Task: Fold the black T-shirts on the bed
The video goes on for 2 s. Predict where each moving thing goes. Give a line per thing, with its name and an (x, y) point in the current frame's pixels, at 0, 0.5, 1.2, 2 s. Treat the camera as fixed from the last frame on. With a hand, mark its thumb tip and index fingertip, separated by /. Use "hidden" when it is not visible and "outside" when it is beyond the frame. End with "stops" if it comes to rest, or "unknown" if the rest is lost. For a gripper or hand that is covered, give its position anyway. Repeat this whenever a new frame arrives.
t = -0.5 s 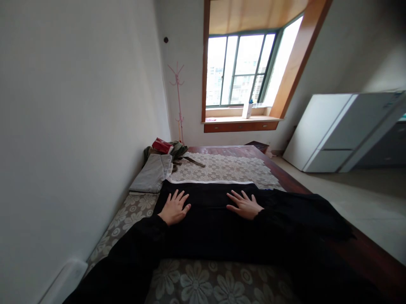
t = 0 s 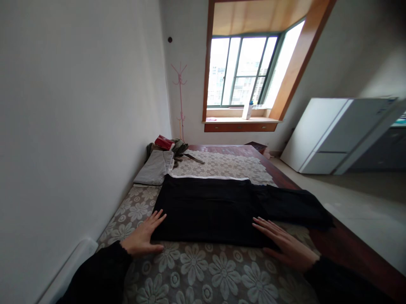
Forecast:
black T-shirt: (208, 208) (208, 206) (204, 217) (206, 219)
left hand: (162, 250)/(168, 216) (148, 227)/(154, 227) (146, 195)/(149, 199) (205, 216)/(205, 202)
right hand: (264, 249)/(252, 226) (278, 239)/(269, 234) (258, 194)/(254, 196) (206, 216)/(202, 203)

